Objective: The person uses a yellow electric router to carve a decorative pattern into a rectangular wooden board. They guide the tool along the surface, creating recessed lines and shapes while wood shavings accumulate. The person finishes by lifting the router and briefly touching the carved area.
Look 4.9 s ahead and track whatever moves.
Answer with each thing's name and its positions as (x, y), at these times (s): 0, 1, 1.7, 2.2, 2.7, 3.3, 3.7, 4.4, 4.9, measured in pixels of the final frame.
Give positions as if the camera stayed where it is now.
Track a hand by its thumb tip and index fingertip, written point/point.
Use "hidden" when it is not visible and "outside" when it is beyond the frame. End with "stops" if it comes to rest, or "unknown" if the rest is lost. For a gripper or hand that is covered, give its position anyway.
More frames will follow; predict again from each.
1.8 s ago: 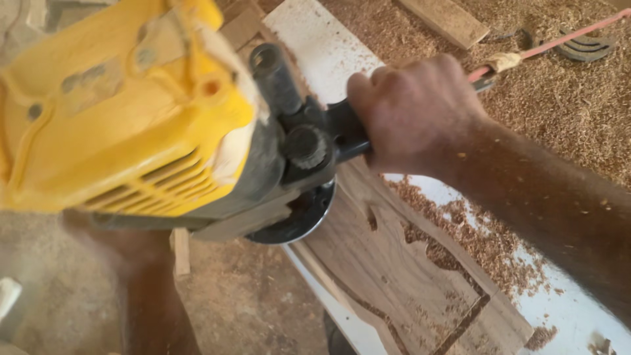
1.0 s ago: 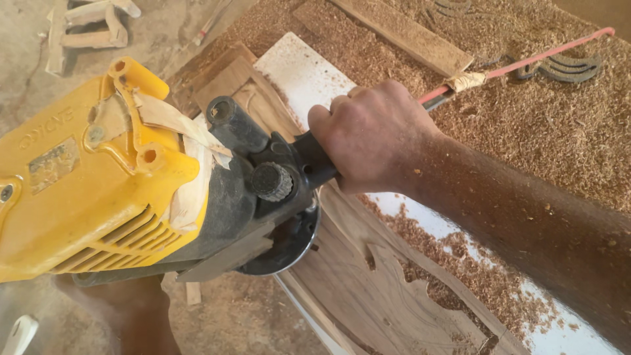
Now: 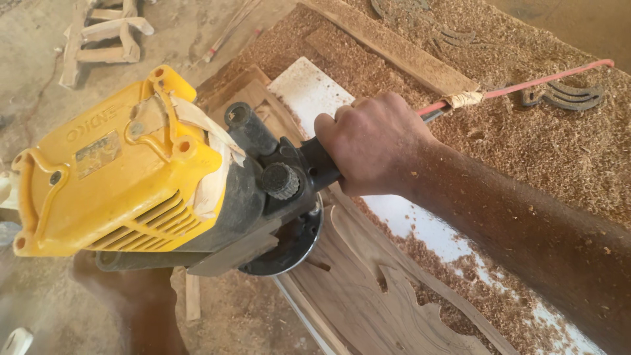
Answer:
yellow and black electric router: (192, 187) (185, 170) (177, 167) (192, 163) (207, 159) (245, 153) (272, 146) (284, 133) (294, 124)
left hand: (130, 212)/(129, 205) (125, 190)/(125, 183) (114, 186)/(123, 180) (123, 188)/(134, 189) (138, 172)/(147, 175) (162, 164)/(169, 181) (185, 157)/(184, 172) (181, 151)/(181, 159) (190, 149)/(186, 166)
right hand: (352, 154)/(352, 145) (341, 141)/(340, 131) (329, 140)/(328, 130) (335, 138)/(330, 124) (343, 139)/(338, 129) (367, 146)/(366, 138) (372, 148)/(377, 137) (381, 133)/(393, 134) (392, 134)/(398, 122)

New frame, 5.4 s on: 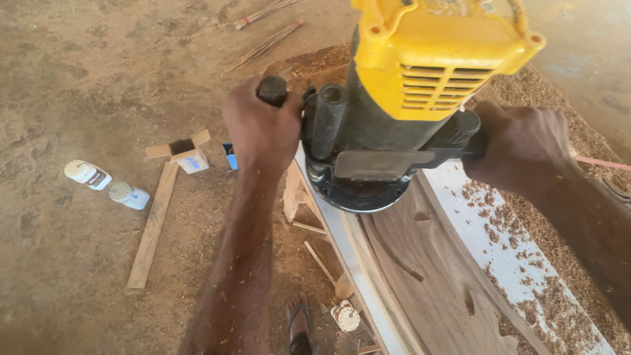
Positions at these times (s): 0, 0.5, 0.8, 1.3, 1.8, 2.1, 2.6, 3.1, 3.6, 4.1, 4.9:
yellow and black electric router: (404, 104) (374, 113) (383, 118) (390, 109) (405, 115) (395, 124) (425, 117) (410, 131) (386, 142) (384, 140) (393, 136)
left hand: (290, 99)/(284, 107) (276, 102)/(268, 118) (280, 109)/(272, 122) (288, 104)/(283, 108) (293, 98)/(286, 111) (279, 109)/(269, 125) (302, 96)/(295, 104) (279, 113)/(276, 115) (258, 132)/(255, 145) (256, 131)/(252, 150) (275, 113)/(262, 134)
right hand: (475, 147)/(476, 132) (471, 157)/(473, 143) (465, 160)/(471, 149) (473, 154)/(481, 150) (474, 171)/(486, 159) (466, 176)/(479, 165) (477, 157)/(491, 141) (479, 165)/(475, 143) (471, 155)/(460, 130) (471, 154)/(466, 134) (473, 156)/(486, 158)

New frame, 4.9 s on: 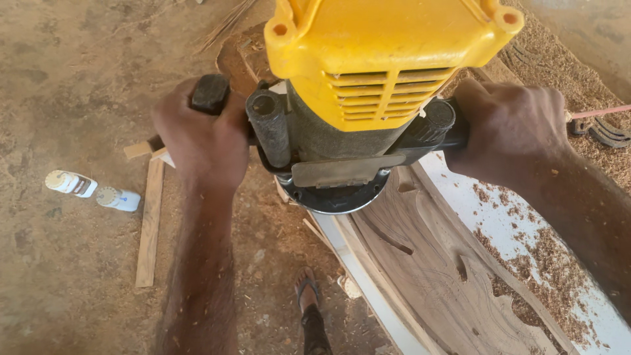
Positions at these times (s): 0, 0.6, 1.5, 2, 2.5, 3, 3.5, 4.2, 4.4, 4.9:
yellow and black electric router: (365, 106) (380, 97) (392, 94) (343, 95) (311, 120) (332, 131) (361, 135) (385, 180) (380, 185) (407, 190)
left hand: (231, 98)/(219, 123) (253, 72)/(242, 94) (264, 71)/(253, 88) (237, 74)/(230, 88) (220, 102)/(218, 110) (214, 135)/(206, 157) (231, 135)/(225, 152) (249, 198)/(244, 209) (254, 202)/(250, 214) (268, 206)/(268, 234)
right hand: (454, 118)/(469, 117) (462, 125)/(478, 129) (469, 131)/(485, 125) (460, 130)/(464, 121) (431, 149)/(440, 133) (445, 151)/(443, 134) (457, 158)/(466, 139) (477, 180)/(477, 154) (483, 182)/(482, 159) (497, 190)/(492, 178)

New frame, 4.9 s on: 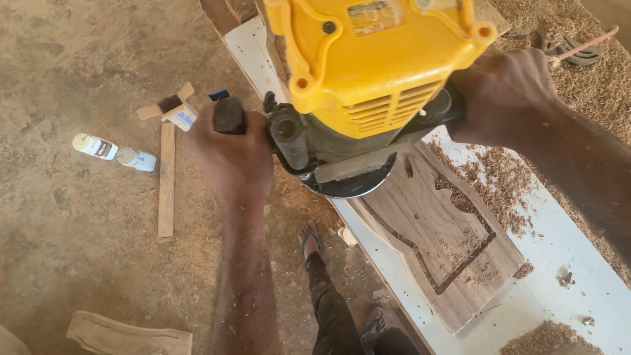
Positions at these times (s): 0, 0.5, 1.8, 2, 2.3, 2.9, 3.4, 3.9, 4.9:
yellow and black electric router: (365, 101) (376, 105) (374, 112) (384, 114) (385, 116) (392, 109) (389, 101) (386, 95) (367, 118)
left hand: (246, 112)/(244, 130) (253, 123)/(251, 143) (261, 148)/(264, 168) (265, 148)/(268, 169) (269, 152)/(274, 170) (265, 132)/(266, 152) (260, 119)/(258, 136) (258, 107)/(253, 123) (240, 142)/(237, 169)
right hand: (453, 105)/(450, 95) (456, 98)/(459, 87) (471, 98)/(464, 72) (471, 95)/(467, 71) (463, 95)/(462, 79) (486, 99)/(482, 69) (477, 88)/(471, 68) (472, 94)/(463, 70) (453, 82)/(447, 69)

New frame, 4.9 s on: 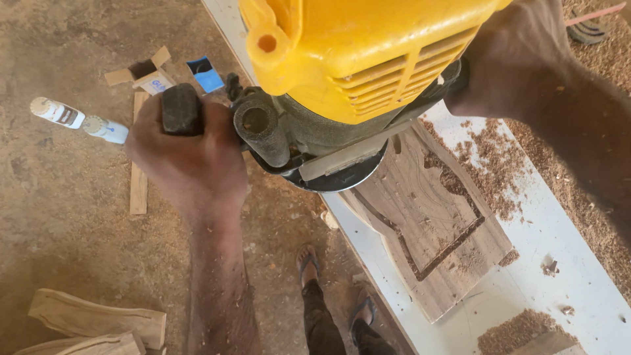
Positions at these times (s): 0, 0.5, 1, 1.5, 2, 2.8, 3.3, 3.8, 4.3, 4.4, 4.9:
yellow and black electric router: (355, 89) (347, 96) (327, 99) (328, 97) (314, 90) (309, 91) (277, 78) (229, 61) (214, 33) (213, 28) (209, 4)
left hand: (207, 107)/(201, 137) (191, 124)/(190, 157) (162, 132)/(163, 168) (124, 141)/(125, 178) (88, 143)/(85, 176) (109, 145)/(113, 168) (98, 111)/(94, 152) (74, 53)/(72, 56) (46, 12)/(68, 88) (45, 6)/(68, 80) outside/(61, 31)
right hand: (452, 54)/(447, 38) (459, 81)/(447, 26) (465, 89)/(474, 54) (471, 90)/(498, 65) (447, 68)/(448, 34) (410, 69)/(406, 37) (409, 60)/(410, 24) (390, 39)/(399, 19) (384, 23)/outside (387, 24)/(397, 4) (385, 18)/(399, 8)

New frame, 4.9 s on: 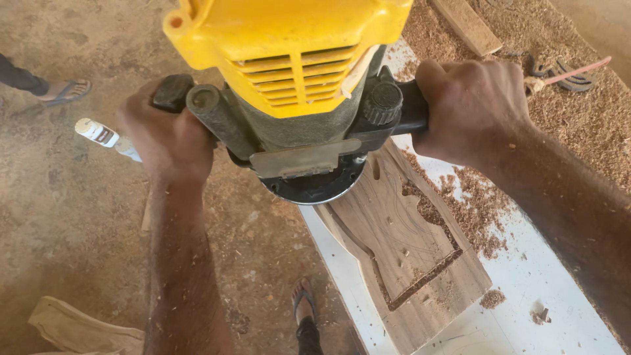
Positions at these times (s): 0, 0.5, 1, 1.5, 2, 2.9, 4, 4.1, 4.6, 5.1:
yellow and black electric router: (298, 95) (308, 92) (314, 92) (294, 70) (281, 44) (275, 27) (263, 3) (262, 5) (278, 25) (295, 53)
left hand: (201, 82)/(198, 110) (199, 85)/(196, 93) (202, 90)/(198, 94) (180, 47)/(174, 61) (170, 16)/(160, 27) (172, 5)/(167, 19) outside outside (157, 11)/(151, 25) (175, 48)/(167, 53)
right hand: (424, 104)/(436, 100) (418, 110)/(430, 103) (416, 119)/(429, 110) (391, 102)/(409, 94) (377, 84)/(393, 76) (363, 69)/(378, 61) (355, 54)/(362, 36) (359, 53)/(364, 33) (373, 77)/(383, 59) (387, 93)/(396, 80)

